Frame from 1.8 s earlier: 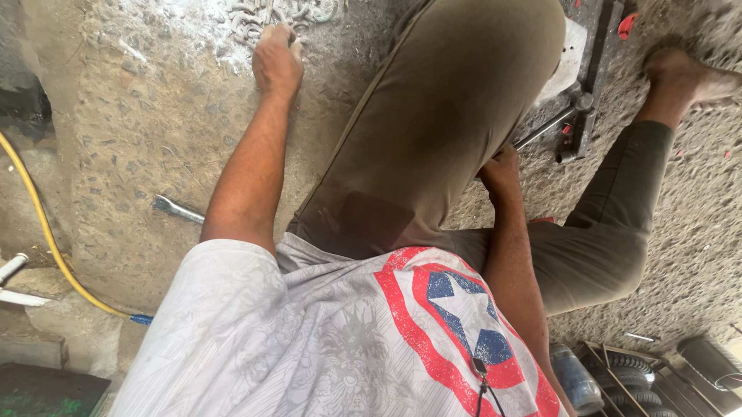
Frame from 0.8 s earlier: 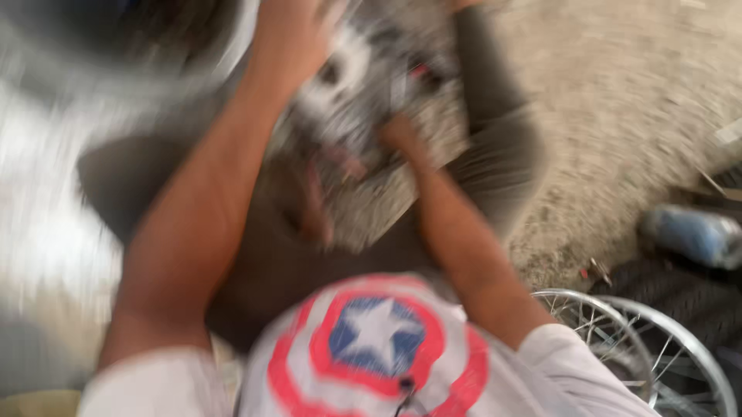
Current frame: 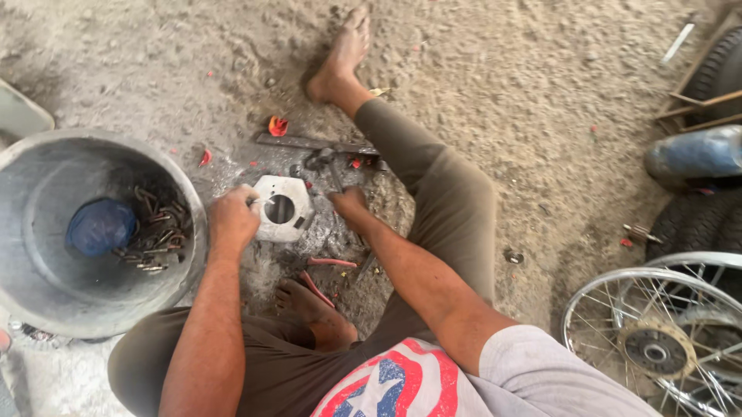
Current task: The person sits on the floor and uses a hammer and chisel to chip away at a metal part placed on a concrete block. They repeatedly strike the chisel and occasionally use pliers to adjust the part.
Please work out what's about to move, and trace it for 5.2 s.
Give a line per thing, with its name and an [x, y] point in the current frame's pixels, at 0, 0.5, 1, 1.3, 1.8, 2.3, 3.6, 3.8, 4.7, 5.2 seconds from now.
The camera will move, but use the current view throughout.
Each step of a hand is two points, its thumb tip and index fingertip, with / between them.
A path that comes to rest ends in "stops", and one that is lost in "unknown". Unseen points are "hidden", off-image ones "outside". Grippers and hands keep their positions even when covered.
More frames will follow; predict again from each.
hammer with steel handle: [336, 181] [336, 180] [320, 192] [333, 184] [326, 188] [325, 190] [322, 189] [318, 191] [311, 200] [317, 202]
small bent metal part: [262, 202] [275, 195] [277, 197] hidden hidden hidden hidden hidden hidden hidden
left hand: [259, 202]/[256, 195] [274, 195]/[270, 193] [284, 198]/[278, 195] [285, 193]/[281, 189] [293, 186]/[287, 183] [293, 185]/[288, 182] [292, 187]/[288, 184] [289, 184]/[286, 186] [293, 188]/[288, 187] [294, 188]/[288, 184]
right hand: [328, 193]/[335, 196] [334, 206]/[343, 214] [321, 210]/[336, 216] [335, 206]/[347, 207] [338, 204]/[343, 214] [333, 200]/[336, 208] [332, 200]/[342, 213] [330, 203]/[341, 214] [327, 210]/[336, 220] [330, 212]/[340, 222]

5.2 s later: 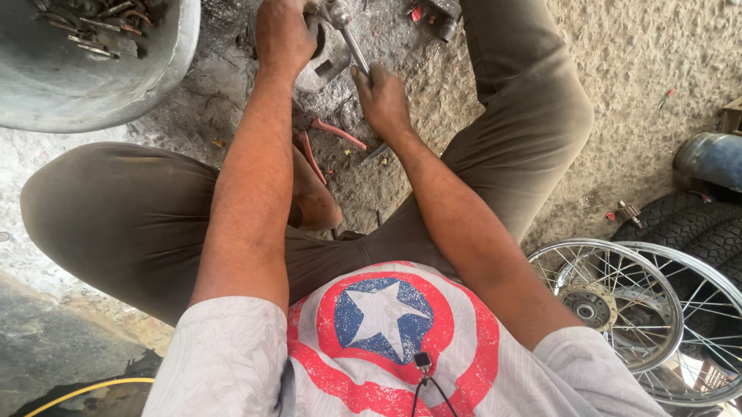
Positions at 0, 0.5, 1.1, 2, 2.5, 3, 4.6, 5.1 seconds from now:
hammer with steel handle: [354, 49] [354, 48] [366, 33] [359, 38] [360, 39] [348, 41] [369, 40] [368, 94]
right hand: [356, 69]/[363, 86] [354, 68]/[362, 86] [362, 58]/[368, 79] [355, 60]/[360, 85] [355, 59]/[360, 83] [349, 64]/[358, 85] [363, 60]/[364, 76] [352, 72]/[364, 68]

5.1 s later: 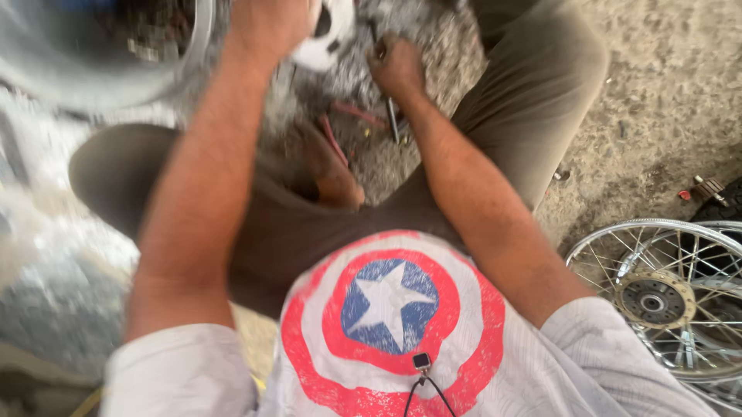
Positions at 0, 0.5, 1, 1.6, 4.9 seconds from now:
hammer with steel handle: [383, 72] [385, 119] stops
pliers with pink-red handles: [336, 120] [336, 120] [351, 108] [350, 29] [368, 8]
right hand: [369, 55]/[381, 50] [352, 116]/[357, 109] [352, 116]/[352, 111] [353, 72]/[352, 76] [353, 42]/[366, 48]

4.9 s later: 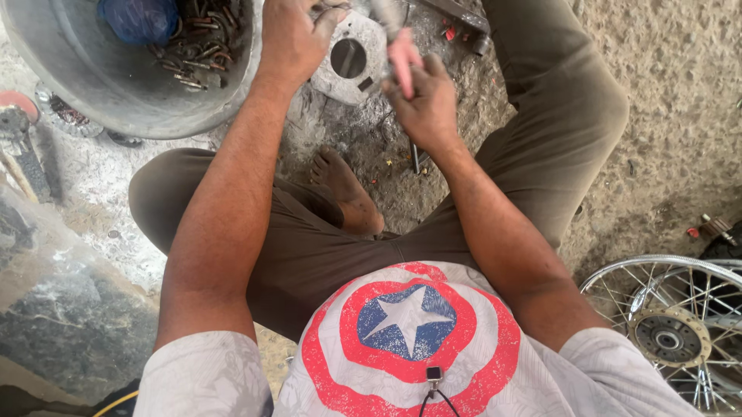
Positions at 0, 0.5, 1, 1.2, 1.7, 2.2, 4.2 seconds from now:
hammer with steel handle: [414, 148] [414, 148] [414, 148] [414, 148] hidden hidden [401, 35]
pliers with pink-red handles: [400, 52] [386, 54] [386, 55] [400, 50] [380, 61] [371, 68] [359, 154]
right hand: [384, 81]/[396, 86] [383, 89]/[393, 88] [382, 89]/[394, 90] [378, 86]/[388, 91] [370, 100]/[377, 84] [367, 110]/[367, 88] [402, 51]/[403, 70]

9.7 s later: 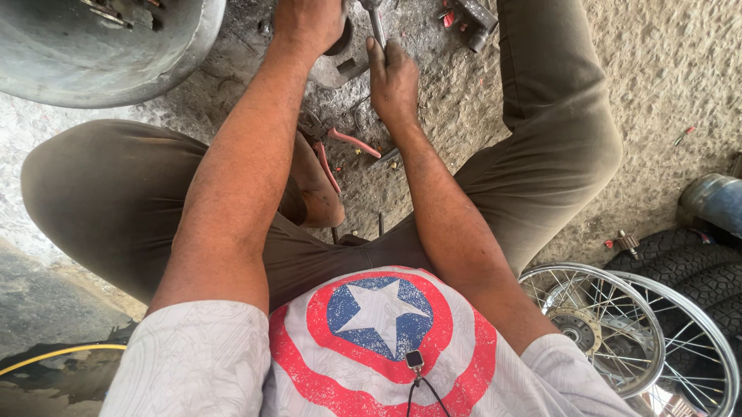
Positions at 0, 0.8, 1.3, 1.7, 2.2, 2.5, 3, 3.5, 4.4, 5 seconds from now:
hammer with steel handle: [378, 29] [378, 31] [403, 56] [406, 81] stops
pliers with pink-red handles: [330, 144] [330, 144] [330, 144] [330, 144] [325, 147] [337, 125] [386, 89] [381, 54] [371, 79] [323, 72]
right hand: [371, 35]/[372, 61] [372, 39]/[373, 62] [391, 55]/[397, 66] [329, 128]/[352, 115] [333, 133]/[345, 128] [340, 126]/[345, 134] [369, 109]/[364, 97] [359, 82]/[366, 82] [355, 74]/[351, 68] [301, 93]/[314, 91]

